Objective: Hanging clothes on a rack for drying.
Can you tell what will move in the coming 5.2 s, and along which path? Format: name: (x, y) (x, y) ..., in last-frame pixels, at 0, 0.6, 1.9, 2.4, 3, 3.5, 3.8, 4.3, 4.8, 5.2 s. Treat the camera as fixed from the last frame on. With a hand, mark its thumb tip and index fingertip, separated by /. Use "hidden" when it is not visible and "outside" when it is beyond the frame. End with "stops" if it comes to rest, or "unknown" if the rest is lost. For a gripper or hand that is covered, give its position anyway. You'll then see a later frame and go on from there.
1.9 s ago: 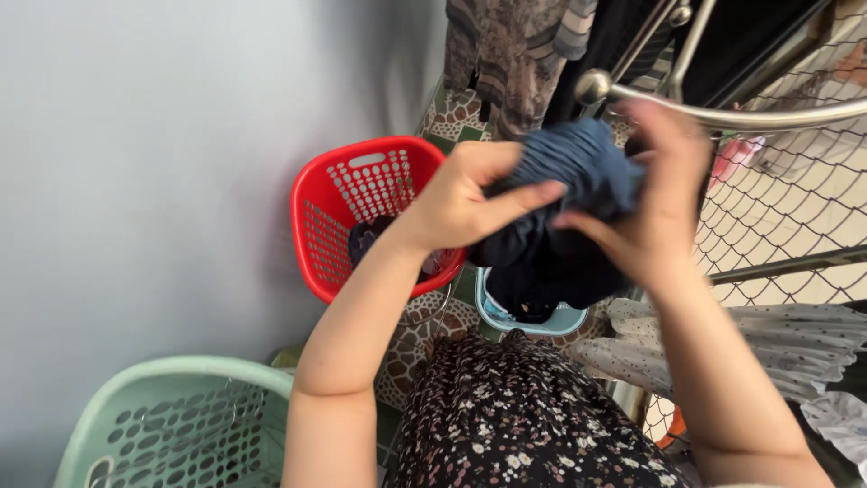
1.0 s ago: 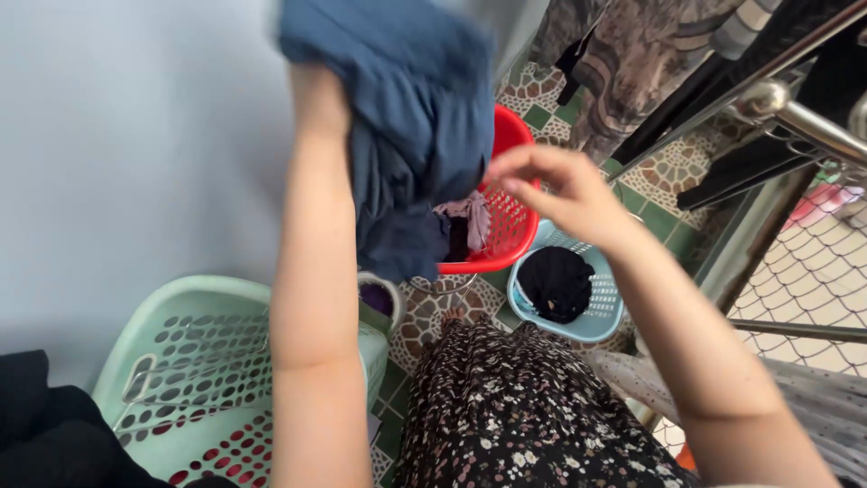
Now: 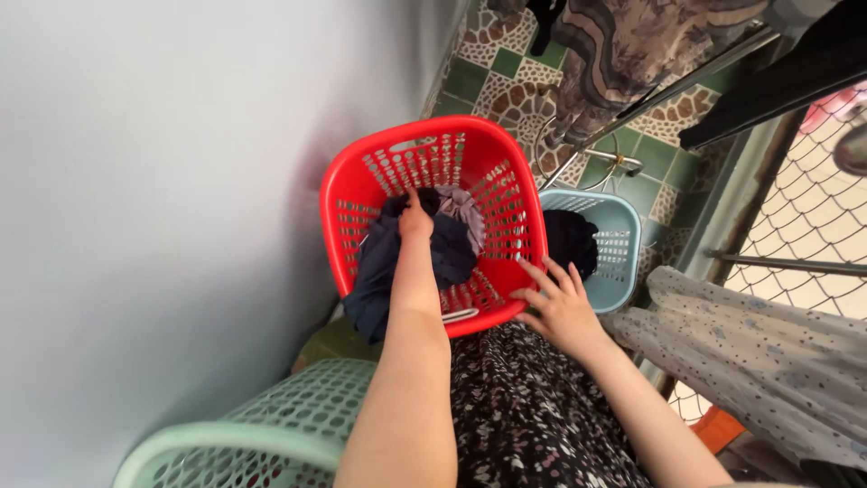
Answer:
black sock: (417, 202) (428, 197) (702, 314) (758, 341) (762, 339) (797, 364) (799, 360) (775, 343) (817, 356) (825, 351)
left hand: (422, 216)/(413, 191) (433, 198)/(405, 184) (716, 310)/(703, 303) (709, 329)/(733, 325) (771, 357)/(786, 336) (813, 394)/(829, 373) (803, 312)/(823, 293) (772, 321)/(801, 310) (811, 303)/(802, 296) (837, 272)/(835, 262)
right hand: (517, 319)/(517, 294) (508, 314)/(508, 290) (712, 337)/(727, 318) (817, 373)/(792, 359) (780, 372)/(768, 345) (824, 378)/(842, 360) (832, 428)/(838, 403) (814, 374)/(814, 359) outside/(865, 356) outside/(862, 393)

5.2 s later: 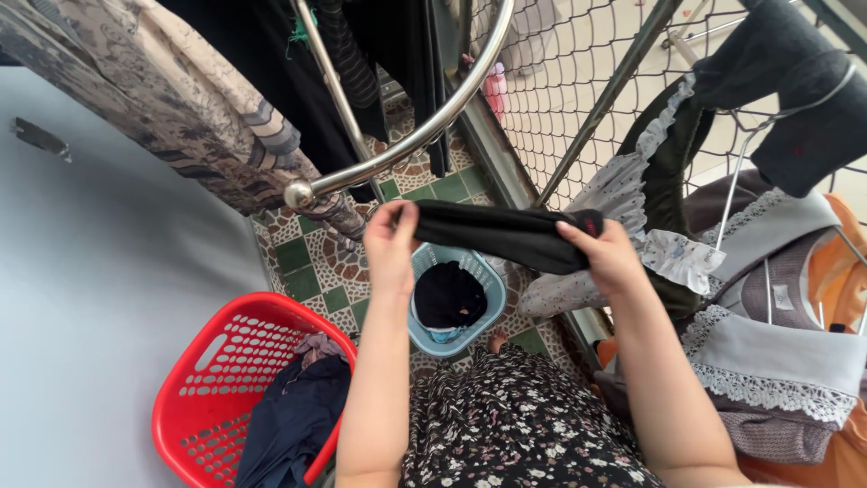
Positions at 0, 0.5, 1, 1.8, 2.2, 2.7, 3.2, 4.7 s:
black sock: (504, 233) (639, 261) outside outside outside outside stops
left hand: (421, 211)/(419, 205) (540, 214)/(541, 179) outside outside outside outside outside outside
right hand: (558, 229)/(553, 229) (753, 278)/(747, 268) outside outside outside outside outside outside

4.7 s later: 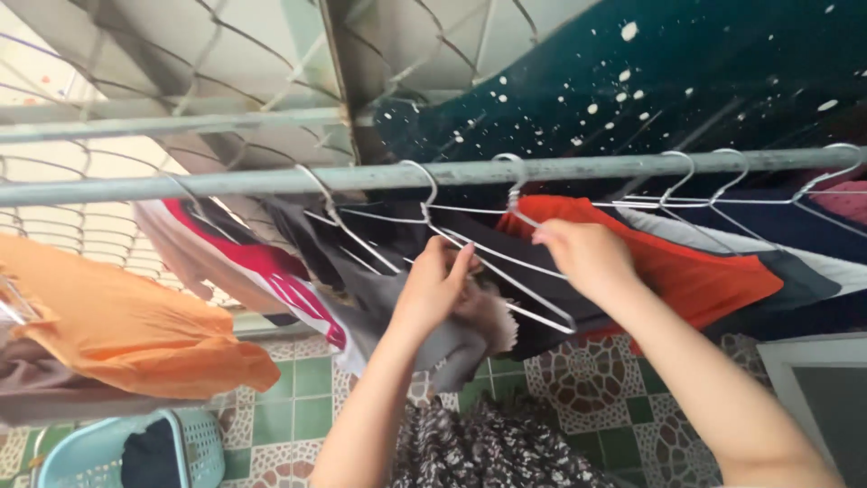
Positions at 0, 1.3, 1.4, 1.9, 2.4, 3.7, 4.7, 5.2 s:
white shirt with red trim on hanger: (257, 271) (257, 271) (160, 354) (178, 352) (178, 366) (4, 432) stops
dark gray shirt on hanger: (379, 305) (335, 385) (318, 381) (333, 399) (331, 409) outside stops
black garment with pink frill on hanger: (494, 298) (480, 363) (468, 372) (489, 383) (489, 383) hidden hidden hidden
red-orange shirt on hanger: (657, 271) (414, 382) stops
light orange shirt on hanger: (129, 325) (129, 325) (129, 325) (129, 325) (129, 325) outside (186, 397) (235, 369)
mauve top with white lace collar on hanger: (61, 380) (61, 380) (61, 380) (61, 380) (61, 380) outside outside (108, 339)
left hand: (468, 251)/(464, 251) (331, 343)/(338, 332) (216, 324)/(206, 320) (181, 279)/(176, 285) (222, 288)/(226, 290) outside (9, 311)/(42, 324) (67, 265)/(106, 284)
right hand: (543, 241)/(542, 240) (517, 344)/(519, 326) (475, 353)/(479, 327) (380, 352)/(381, 342) (407, 359)/(413, 337) outside (222, 347)/(211, 322) (235, 318)/(224, 279)

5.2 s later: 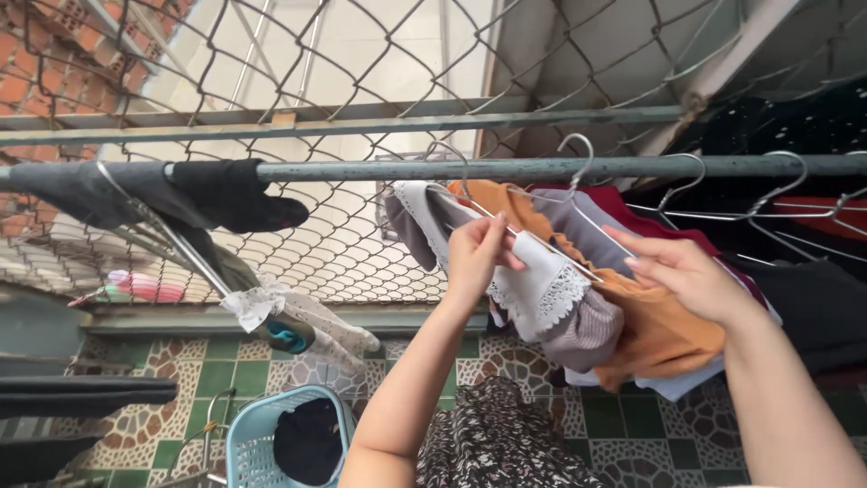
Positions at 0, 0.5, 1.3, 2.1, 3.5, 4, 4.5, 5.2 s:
light orange shirt on hanger: (637, 312) (646, 329) hidden hidden hidden hidden hidden hidden
mauve top with white lace collar on hanger: (522, 278) (524, 316) (461, 355) stops
left hand: (500, 214)/(516, 233) (543, 253)/(548, 270) outside outside outside outside outside outside
right hand: (628, 265)/(606, 231) (574, 305)/(580, 264) (398, 392)/(387, 381) outside/(296, 487) (374, 419)/(365, 415) (334, 456)/(328, 453) outside (222, 453)/(223, 461)

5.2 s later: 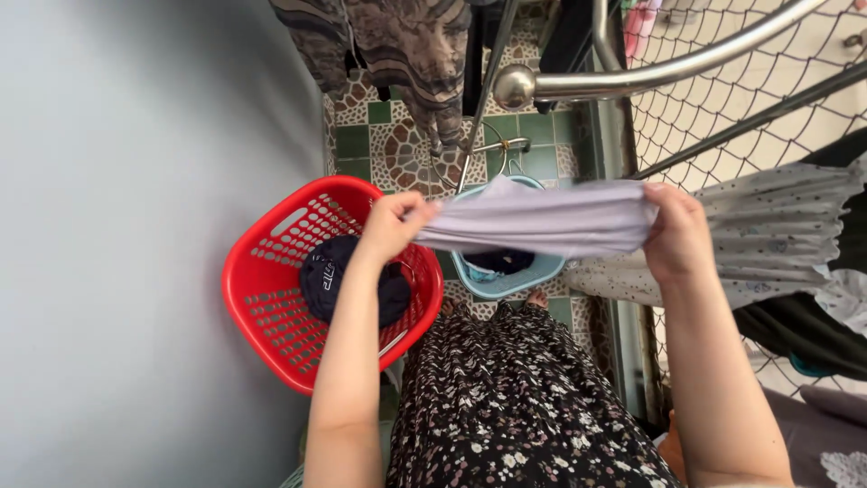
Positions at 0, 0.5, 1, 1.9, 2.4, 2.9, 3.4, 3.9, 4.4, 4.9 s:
navy blue shorts: (336, 278) (336, 278) (336, 278) (355, 272) (321, 299) (288, 277) (343, 192) (355, 202) (356, 198) (366, 236)
black sock: hidden hidden hidden (404, 283) (404, 283) (404, 283) (404, 283) (364, 315) (361, 301) (275, 298)
lavender underwear: (535, 221) (527, 267) (570, 218) (481, 245) stops
dusty pink underwear: hidden hidden hidden (373, 267) (373, 267) (373, 267) (373, 267) (335, 265) (294, 263) (248, 260)
left hand: (435, 209)/(423, 222) (517, 251)/(545, 212) (370, 216)/(370, 200) (387, 309)/(383, 320) (316, 306)/(308, 290) (231, 252)/(181, 230) (393, 273)/(381, 249) (402, 292)/(385, 277) (396, 277)/(390, 272) (269, 275)/(265, 270)
right hand: (651, 186)/(639, 188) (586, 223)/(585, 198) (579, 202)/(568, 193) (470, 280)/(464, 247) (437, 264)/(435, 217) (339, 247)/(313, 225) (382, 162)/(375, 132) (398, 193)/(393, 163) (395, 189)/(391, 157) (390, 237)/(389, 214)

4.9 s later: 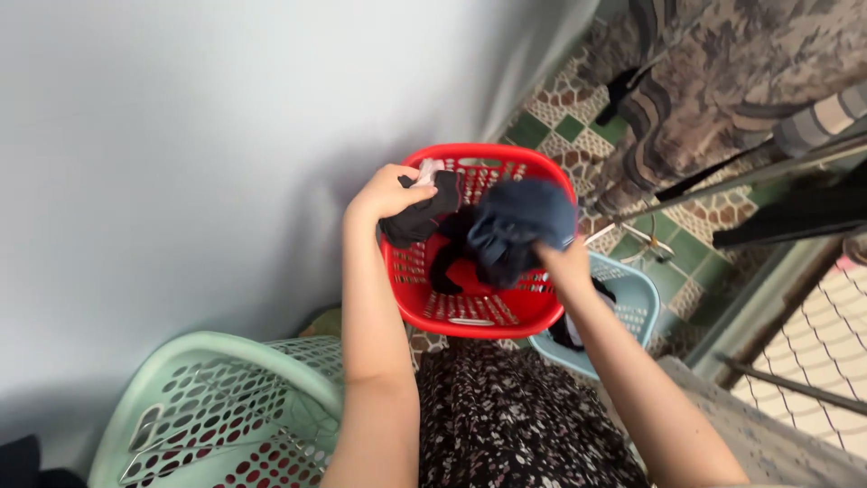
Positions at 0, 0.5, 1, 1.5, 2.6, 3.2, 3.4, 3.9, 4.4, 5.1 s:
navy blue shorts: (518, 228) (472, 257) (472, 257) (472, 257) (472, 257) (472, 257) (472, 257) (459, 242) (468, 245) (460, 208)
black sock: (420, 217) (482, 242) (522, 239) (558, 234) (614, 299) (616, 303) (656, 330) (577, 296) stops
dusty pink underwear: (428, 172) (493, 196) (562, 234) (670, 342) (608, 347) (564, 319) stops
left hand: (430, 195)/(425, 187) (479, 204)/(487, 191) (570, 224)/(579, 217) (644, 265)/(651, 250) (678, 321)/(725, 305) (585, 252)/(588, 241) (507, 182)/(504, 178) (465, 283)/(473, 261) (466, 233)/(474, 229) (327, 134)/(342, 79)
right hand: (535, 245)/(547, 225) (526, 208)/(519, 199) (594, 257)/(595, 240) (768, 424)/(792, 408) (654, 351)/(692, 331) (711, 363)/(712, 346) (718, 348)/(720, 323) (603, 327)/(611, 300) (604, 329)/(604, 306) (580, 209)/(578, 203)

